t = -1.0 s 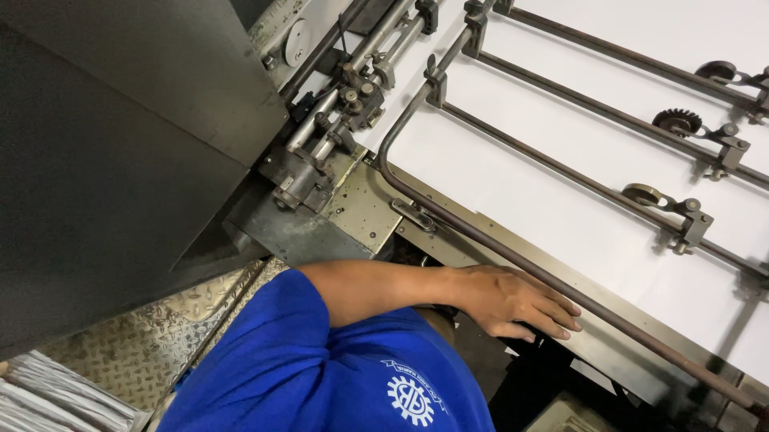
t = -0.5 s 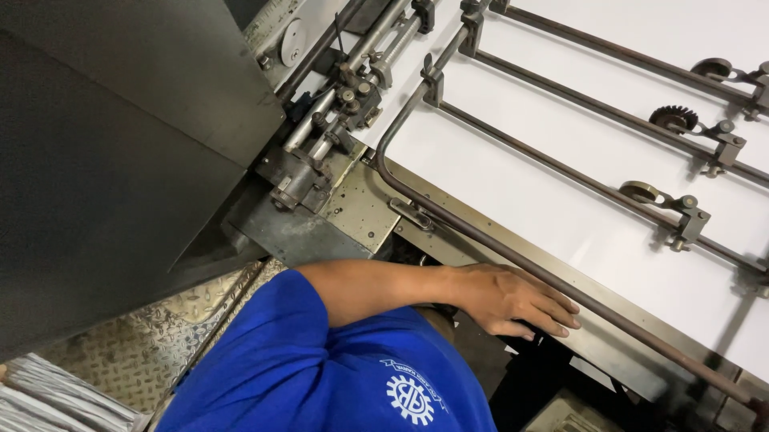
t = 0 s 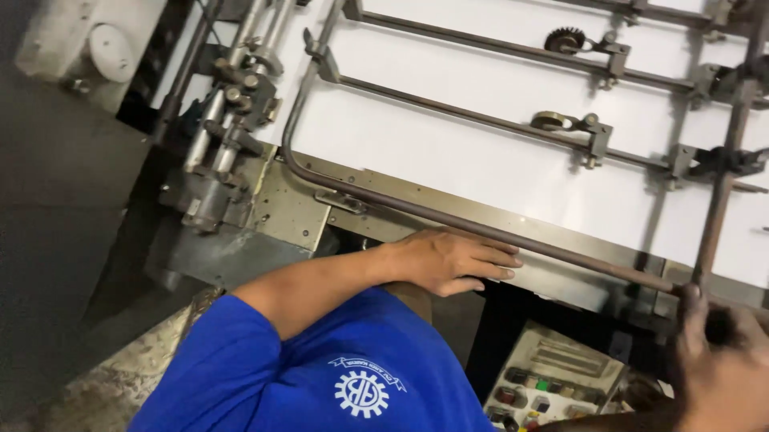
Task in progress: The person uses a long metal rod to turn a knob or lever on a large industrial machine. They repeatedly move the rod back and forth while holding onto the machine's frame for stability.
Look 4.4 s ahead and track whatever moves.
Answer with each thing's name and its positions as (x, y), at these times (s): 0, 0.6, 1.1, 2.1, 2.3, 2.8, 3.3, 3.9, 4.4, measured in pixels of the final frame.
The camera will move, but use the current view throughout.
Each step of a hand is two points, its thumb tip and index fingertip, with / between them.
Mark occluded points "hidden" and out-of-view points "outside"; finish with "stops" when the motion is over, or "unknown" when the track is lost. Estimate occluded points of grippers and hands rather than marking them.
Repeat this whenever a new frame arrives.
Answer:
left hand: (479, 291)/(509, 280) (479, 294)/(513, 281) (477, 292)/(509, 281) (482, 296)/(514, 286) (491, 296)/(523, 286) (500, 304)/(533, 294) (499, 300)/(533, 291) (484, 294)/(516, 285) (465, 289)/(478, 276)
right hand: (711, 316)/(728, 319) (690, 327)/(720, 332) (688, 321)/(706, 328) (698, 309)/(715, 322) (711, 303)/(725, 321) (721, 325)/(736, 340) (718, 321)/(729, 336) (684, 300)/(697, 319) (619, 251)/(635, 268)

